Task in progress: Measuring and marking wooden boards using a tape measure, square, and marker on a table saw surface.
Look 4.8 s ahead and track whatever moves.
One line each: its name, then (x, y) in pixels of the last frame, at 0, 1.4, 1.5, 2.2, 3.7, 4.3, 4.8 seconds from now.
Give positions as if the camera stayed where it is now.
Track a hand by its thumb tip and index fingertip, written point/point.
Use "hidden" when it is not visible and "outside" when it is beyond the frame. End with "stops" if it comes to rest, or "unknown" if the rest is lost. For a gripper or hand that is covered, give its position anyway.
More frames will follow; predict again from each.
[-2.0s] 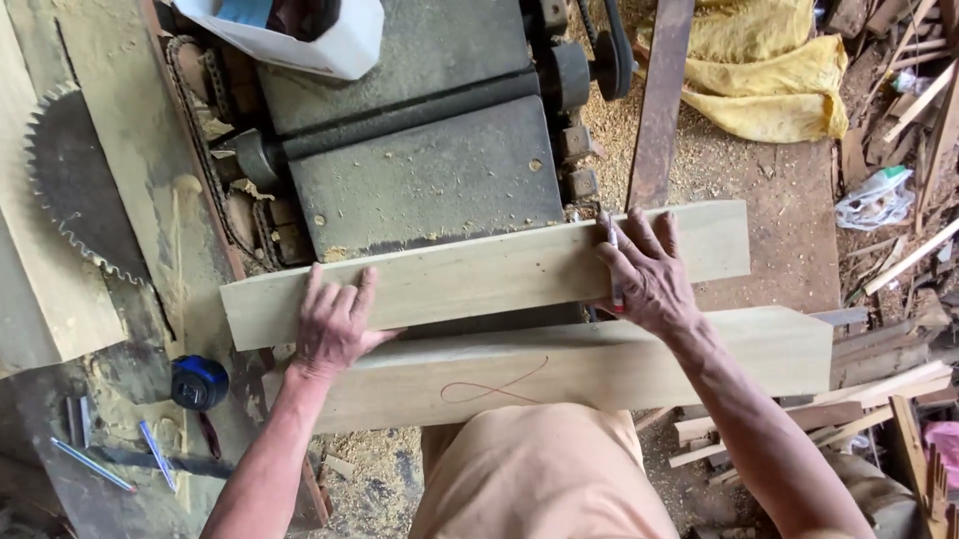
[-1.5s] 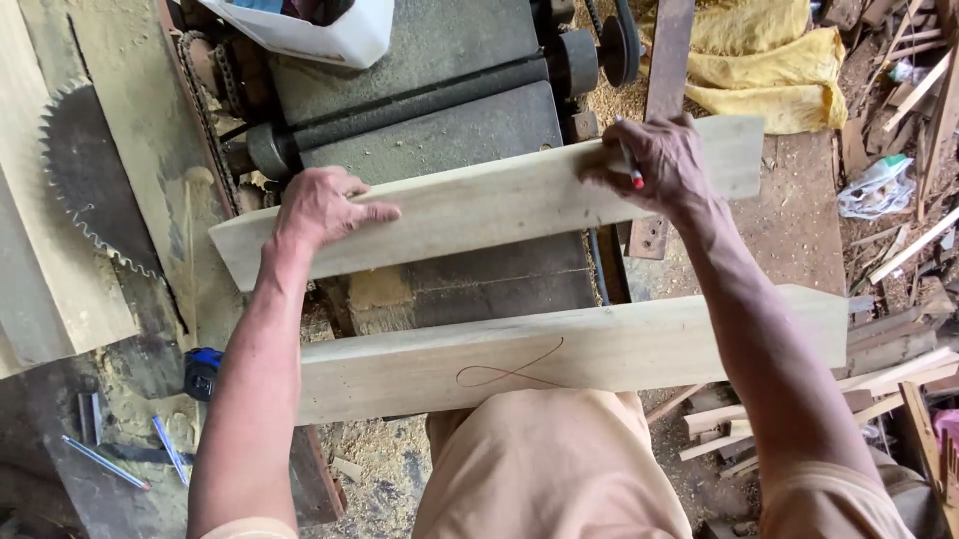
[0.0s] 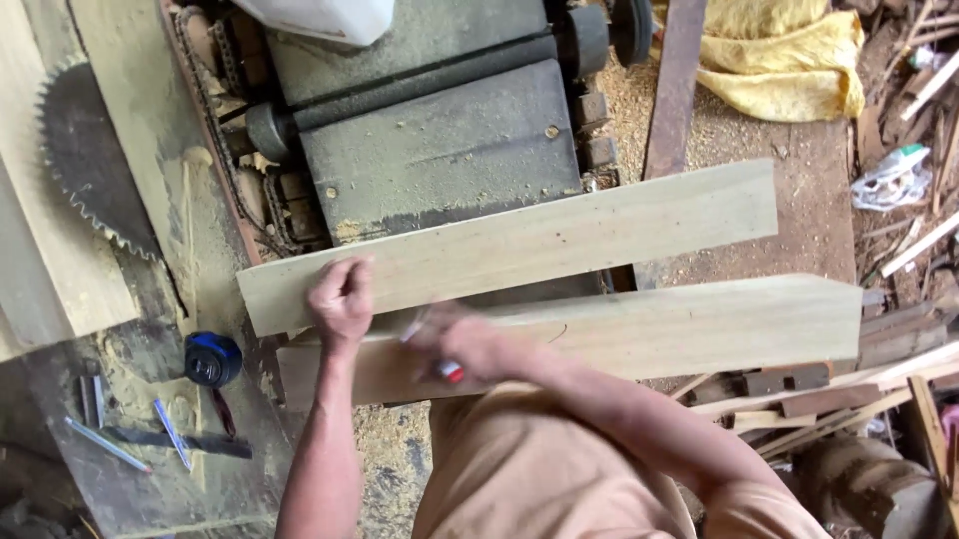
pale wooden board with red loop mark: (512, 246) (498, 191) (490, 187) (512, 175) (507, 189) (527, 272) (532, 259)
red-capped marker: (437, 359) (817, 80) (796, 106) (810, 23) (794, 71) (755, 248) (455, 333)
left hand: (370, 261)/(369, 263) (212, 181)/(210, 190) (202, 185)/(201, 197) (275, 124)/(271, 125) (236, 182)/(252, 221) (249, 289)/(259, 309) (253, 284)/(264, 296)
right hand: (441, 368)/(414, 328) (735, 84)/(755, 73) (755, 96)/(767, 83) (754, 35)/(776, 27) (758, 81)/(769, 95) (740, 200)/(738, 198) (446, 306)/(433, 288)

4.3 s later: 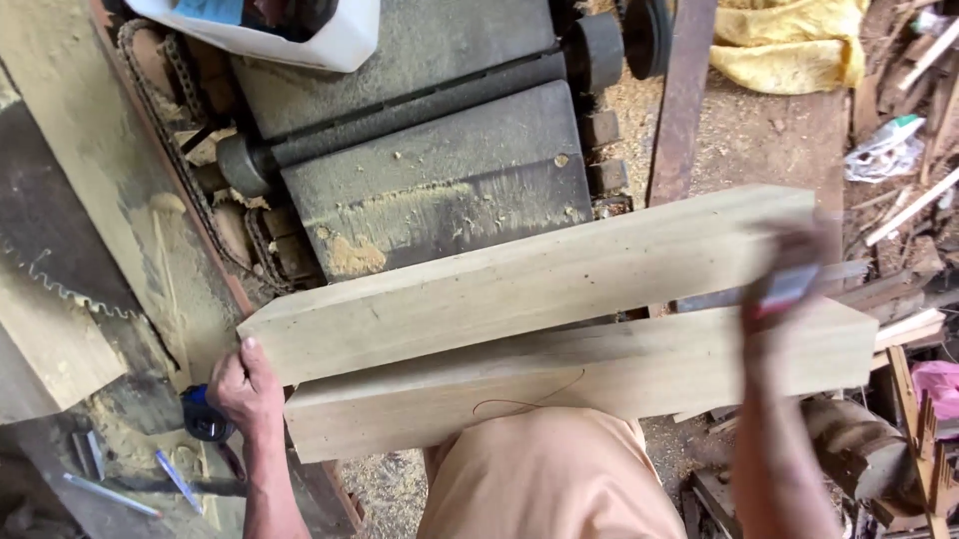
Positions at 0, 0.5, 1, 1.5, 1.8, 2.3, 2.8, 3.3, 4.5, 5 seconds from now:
pale wooden board with red loop mark: (532, 284) (532, 276) (540, 276) (526, 269) (522, 272) (504, 215) (524, 269) (524, 270) (524, 257) (505, 228)
red-capped marker: (782, 292) (469, 376) (843, 249) (626, 99) (766, 215) (823, 117) (840, 248) (383, 455) (447, 337) outside
left hand: (243, 340)/(256, 356) (246, 328)/(259, 336) (253, 312)/(263, 345) (229, 242)/(237, 274) (225, 260)/(242, 276) (203, 237)/(221, 267) (233, 337)/(240, 368) (235, 334)/(248, 344) (242, 325)/(256, 335) (201, 450)/(204, 444)
right hand: (768, 240)/(766, 236) (457, 350)/(442, 332) (838, 200)/(832, 204) (652, 105)/(651, 91) (764, 158)/(787, 144) (783, 109)/(808, 129) (806, 226)/(825, 223) (370, 427)/(343, 411) (431, 318)/(430, 311) (930, 412)/(936, 386)

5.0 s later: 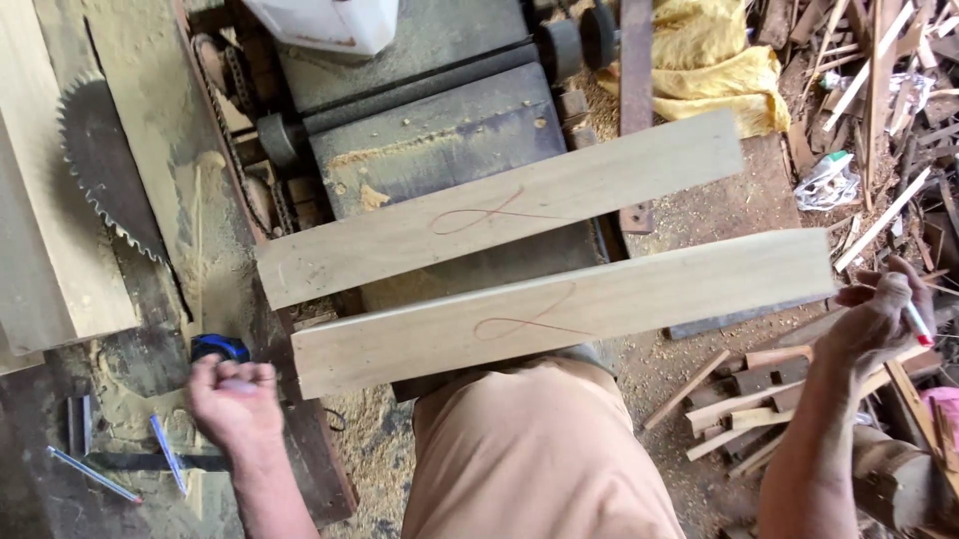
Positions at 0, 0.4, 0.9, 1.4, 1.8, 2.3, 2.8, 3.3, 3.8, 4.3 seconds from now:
red-capped marker: (913, 317) (713, 404) (678, 466) outside outside outside (143, 505) (138, 511) stops
blue and black tape measure: (219, 353) (219, 353) (219, 353) (219, 353) (219, 353) (219, 353) (199, 360) (215, 439) (212, 464) (212, 464)
blue ballpoint pen: (168, 452) (168, 452) (168, 452) (168, 452) (168, 452) (168, 452) (168, 452) (168, 452) (259, 454) (231, 388)
left hand: (212, 365)/(216, 363) (556, 428)/(552, 407) (596, 511)/(600, 508) outside outside outside (149, 533)/(133, 525) (182, 461)/(171, 470) (148, 511)/(147, 509) (145, 480)/(118, 478)
right hand: (875, 286)/(871, 260) (664, 389)/(650, 371) (652, 459)/(625, 463) outside outside outside (235, 385)/(188, 342) (251, 451)/(215, 404) (243, 467)/(227, 469) (225, 443)/(213, 433)

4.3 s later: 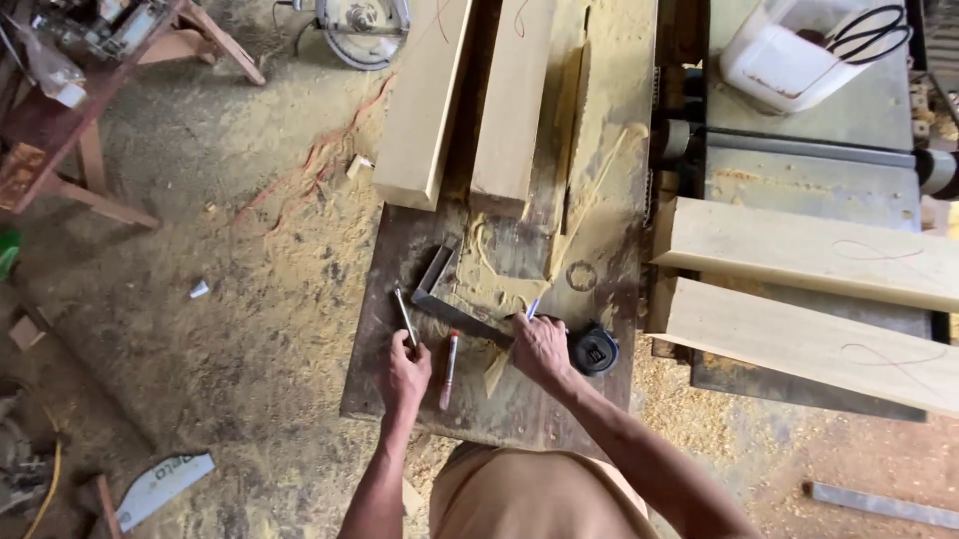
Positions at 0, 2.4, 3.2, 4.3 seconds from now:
blue and black tape measure: (593, 350) (570, 319) (511, 62) outside
blue ballpoint pen: (533, 307) (593, 346) (537, 136) (353, 115)
thin shiny pencil: (406, 319) (419, 345) stops
metal try square: (462, 319) (191, 6) outside outside
left hand: (422, 348)/(410, 334) (186, 109)/(192, 69) outside (402, 36)/(395, 80)
right hand: (517, 348)/(519, 334) (588, 326)/(605, 348) (513, 121)/(529, 119) (361, 55)/(356, 79)

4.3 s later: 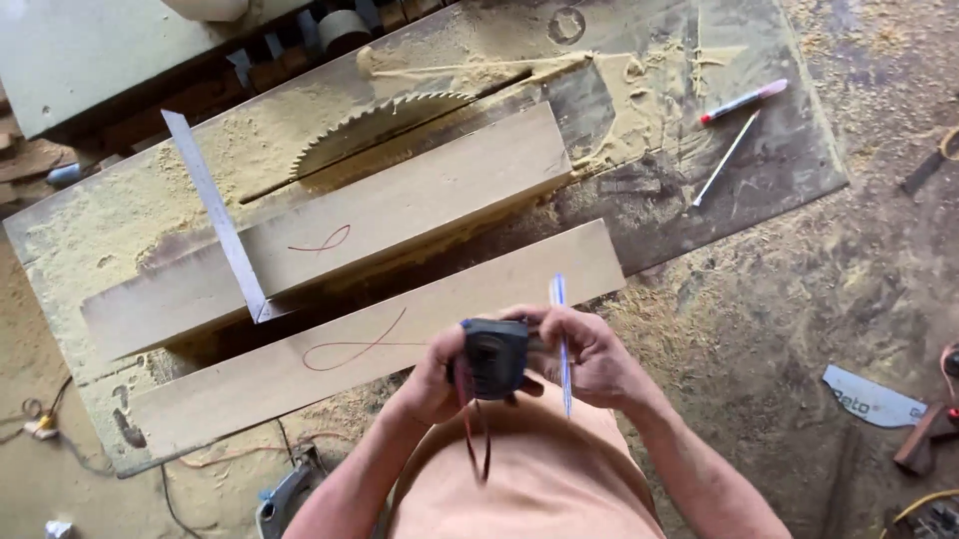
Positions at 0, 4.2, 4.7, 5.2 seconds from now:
blue and black tape measure: (491, 358) (109, 476) (194, 449) (286, 420)
blue ballpoint pen: (563, 344) (709, 273) (680, 254) (671, 213)
left hand: (461, 326)/(506, 313) (140, 437)/(139, 448) unknown
right hand: (519, 355)/(555, 338) (691, 233)/(686, 245) (640, 243)/(636, 237) (646, 213)/(641, 207)

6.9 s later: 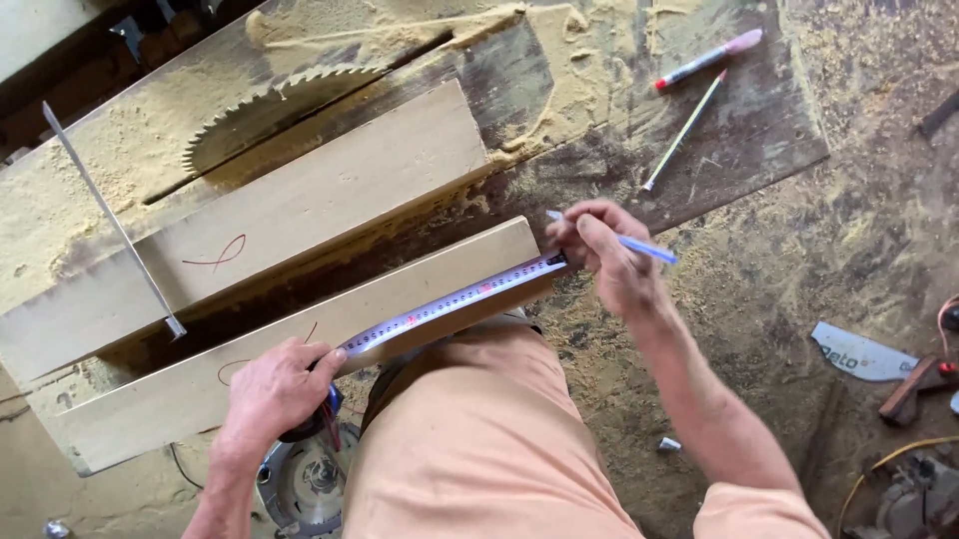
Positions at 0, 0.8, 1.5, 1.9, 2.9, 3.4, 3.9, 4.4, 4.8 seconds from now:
blue and black tape measure: (310, 407) (284, 410) (288, 415) (289, 413) (172, 418) (150, 419) stops
blue ballpoint pen: (617, 240) (618, 249) (597, 246) (597, 246) (213, 324) (386, 334) (596, 260) (665, 119) (508, 157)
metal try square: (115, 225) (115, 225) (115, 225) (115, 225) (115, 225) (116, 224) (42, 274) outside outside
left hand: (342, 349)/(338, 373) (322, 361)/(324, 373) (323, 358)/(322, 371) (325, 358)/(323, 373) (124, 376)/(112, 368) (176, 311)/(162, 315) (106, 342)/(102, 347) outside (26, 381)/outside
right hand: (580, 225)/(566, 219) (556, 253)/(547, 247) (553, 253)/(544, 244) (552, 254)/(544, 243) (201, 350)/(190, 328) (362, 331)/(367, 318) (548, 237)/(563, 248) (653, 109)/(663, 103) (474, 142)/(500, 146)

